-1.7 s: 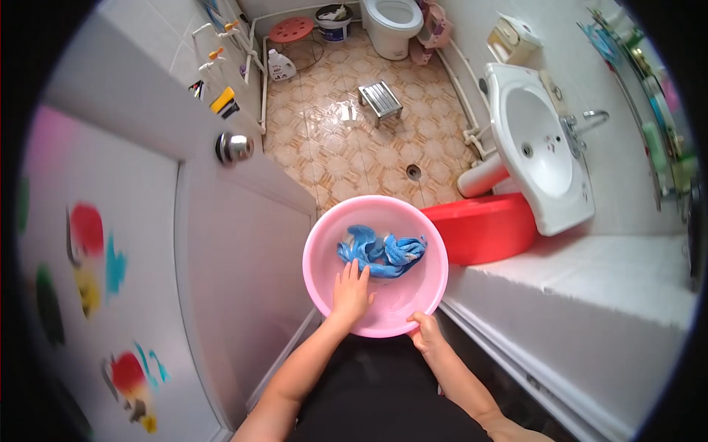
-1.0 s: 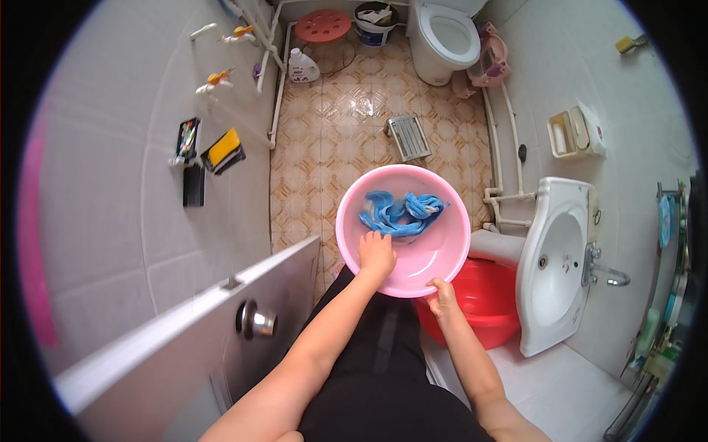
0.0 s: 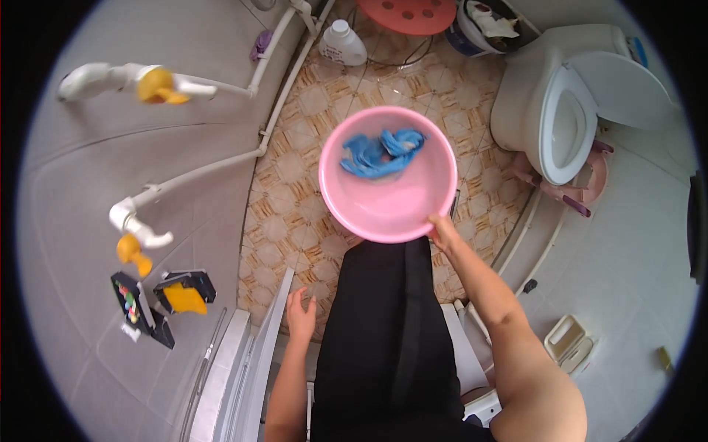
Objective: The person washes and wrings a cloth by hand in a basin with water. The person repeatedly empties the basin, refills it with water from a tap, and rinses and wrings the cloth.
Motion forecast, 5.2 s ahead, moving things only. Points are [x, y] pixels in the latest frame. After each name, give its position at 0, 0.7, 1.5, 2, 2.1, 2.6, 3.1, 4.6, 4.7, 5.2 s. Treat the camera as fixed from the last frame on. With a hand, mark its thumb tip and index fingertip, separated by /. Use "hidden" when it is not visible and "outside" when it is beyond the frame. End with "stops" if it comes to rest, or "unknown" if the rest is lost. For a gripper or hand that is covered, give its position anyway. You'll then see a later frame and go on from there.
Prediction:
pink plastic basin: [388, 175] [331, 129] [337, 131] [337, 131] [337, 131] [337, 131] [337, 131] [337, 131] [337, 131] [344, 137]
blue and white cloth: [382, 154] [317, 122] [337, 134] stops
left hand: [313, 300]/[305, 288] [392, 291]/[382, 295] [478, 357]/[485, 361] [429, 257]/[426, 257] [405, 230]/[405, 231] [408, 175]/[409, 176] [445, 237]/[442, 231] [314, 221]/[312, 217] [333, 207]/[329, 203] [369, 178]/[363, 174]
right hand: [427, 218]/[423, 204] [368, 148]/[365, 142] [541, 216]/[543, 215] [439, 192]/[434, 190] [421, 178]/[412, 178] [409, 187]/[394, 186] [437, 193]/[422, 201] [416, 113]/[417, 110] [396, 137]/[385, 129] [389, 153]/[384, 151]

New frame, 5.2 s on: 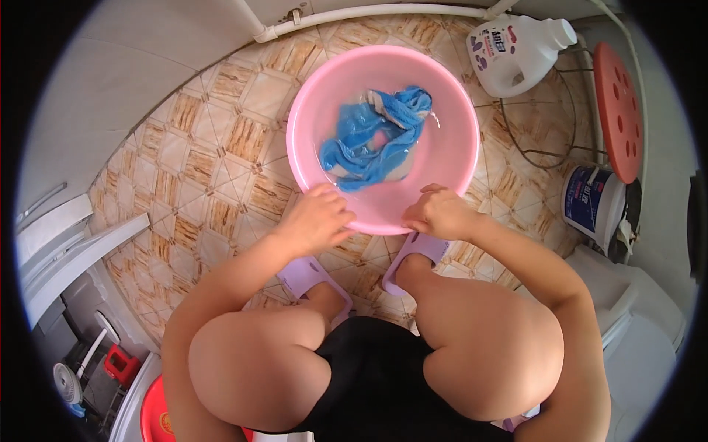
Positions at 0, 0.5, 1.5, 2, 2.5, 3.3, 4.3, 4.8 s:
pink plastic basin: [383, 139] [374, 155] stops
blue and white cloth: [374, 138] [362, 148] [367, 182] [364, 161] [348, 186] [419, 150] [386, 184] [488, 226]
left hand: [349, 230]/[348, 216] [385, 199]/[383, 191] [353, 189]/[357, 172] [329, 172]/[308, 155] [335, 160]/[353, 151] [314, 83]/[323, 47] [309, 173]/[301, 154] [140, 40]/[168, 1]
right hand: [410, 227]/[405, 216] [369, 161]/[361, 130] [371, 139]/[379, 145] [407, 148]/[408, 134] [320, 225]/[327, 209] [587, 233]/[555, 135] [492, 191]/[491, 170] unknown

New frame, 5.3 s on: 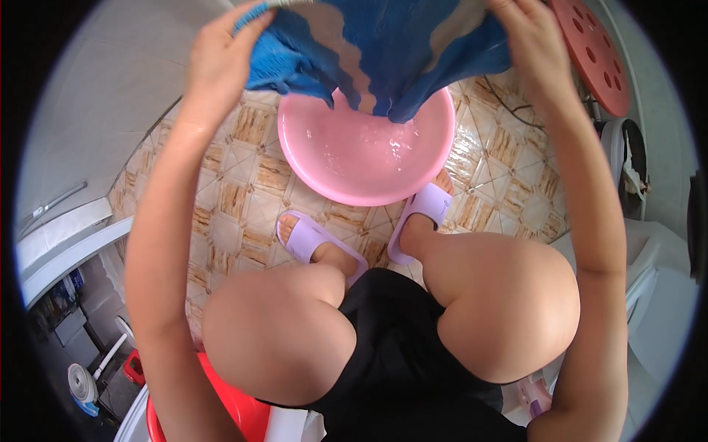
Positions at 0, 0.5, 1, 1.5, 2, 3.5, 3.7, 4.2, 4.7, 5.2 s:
blue and white cloth: [376, 53] [364, 111] [368, 114] [341, 134] [346, 128] [334, 148] [350, 149] [348, 173] [339, 139] [341, 138]
left hand: [265, 17]/[270, 10] [351, 140]/[355, 128] [342, 124]/[344, 117] [325, 125]/[348, 122] [318, 121]/[341, 117] [334, 135]/[344, 130] [331, 138]/[340, 133] [342, 148]/[361, 148] [321, 138]/[301, 130] [327, 135]/[342, 153]
right hand: outside [374, 130]/[371, 113] [393, 113]/[394, 101] [303, 153]/[312, 135] [320, 149]/[318, 130] [324, 158]/[326, 130] [350, 129]/[355, 110] [332, 160]/[337, 149] [362, 156]/[361, 126] [375, 144]/[362, 121]

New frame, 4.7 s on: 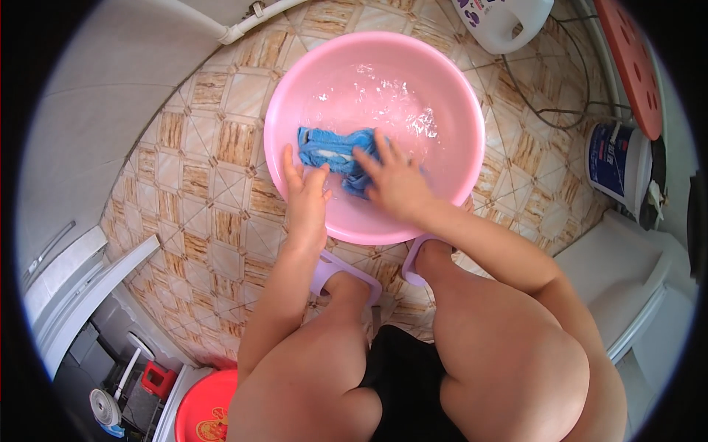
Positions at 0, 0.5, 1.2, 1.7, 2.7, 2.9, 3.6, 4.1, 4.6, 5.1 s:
pink plastic basin: [374, 137] [374, 137] [374, 137] [374, 137] [374, 136] [371, 137] [361, 116] [409, 96] [408, 57] [402, 34]
blue and white cloth: [341, 157] [344, 157] [354, 172] [354, 189] [239, 172] [204, 183] [187, 195] stops
left hand: [319, 163]/[294, 150] [326, 156]/[344, 169] [331, 172]/[343, 150] [335, 151]/[362, 148] [365, 230]/[388, 213] [320, 297]/[371, 285] [175, 194]/[192, 174] [167, 200]/[182, 178] stops
right hand: [369, 177]/[366, 140] [384, 162]/[367, 135] [366, 129]/[371, 96] [328, 186]/[330, 153] [489, 139]/[487, 135] [481, 142]/[469, 149] [473, 75]/[459, 85] [510, 56]/[499, 61] [486, 48]/[506, 64] [468, 84]/[499, 108]

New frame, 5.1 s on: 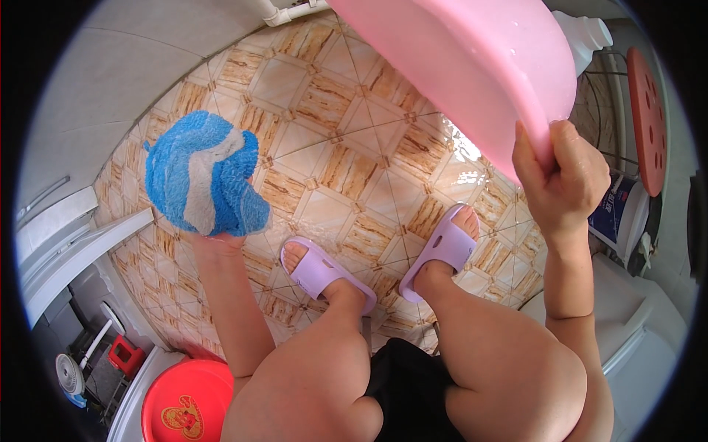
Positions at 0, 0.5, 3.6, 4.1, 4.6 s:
pink plastic basin: [470, 66] [427, 91] [417, 110] stops
blue and white cloth: [206, 175] [269, 144] [410, 124] stops
left hand: [185, 173]/[206, 153] [232, 142]/[257, 128] [370, 171]/[391, 176] [356, 161]/[378, 169] [355, 160]/[377, 171]
right hand: [525, 131]/[548, 159] [520, 116]/[515, 121] unknown

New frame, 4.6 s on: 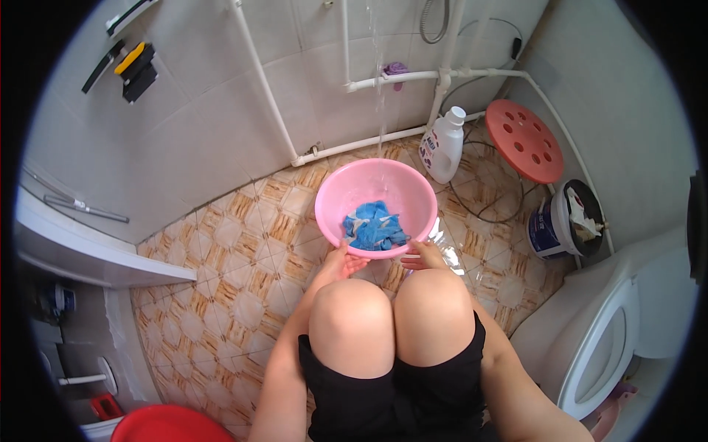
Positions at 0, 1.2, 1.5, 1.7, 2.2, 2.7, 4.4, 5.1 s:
left hand: [342, 239]/[357, 249] [337, 254]/[350, 247] stops

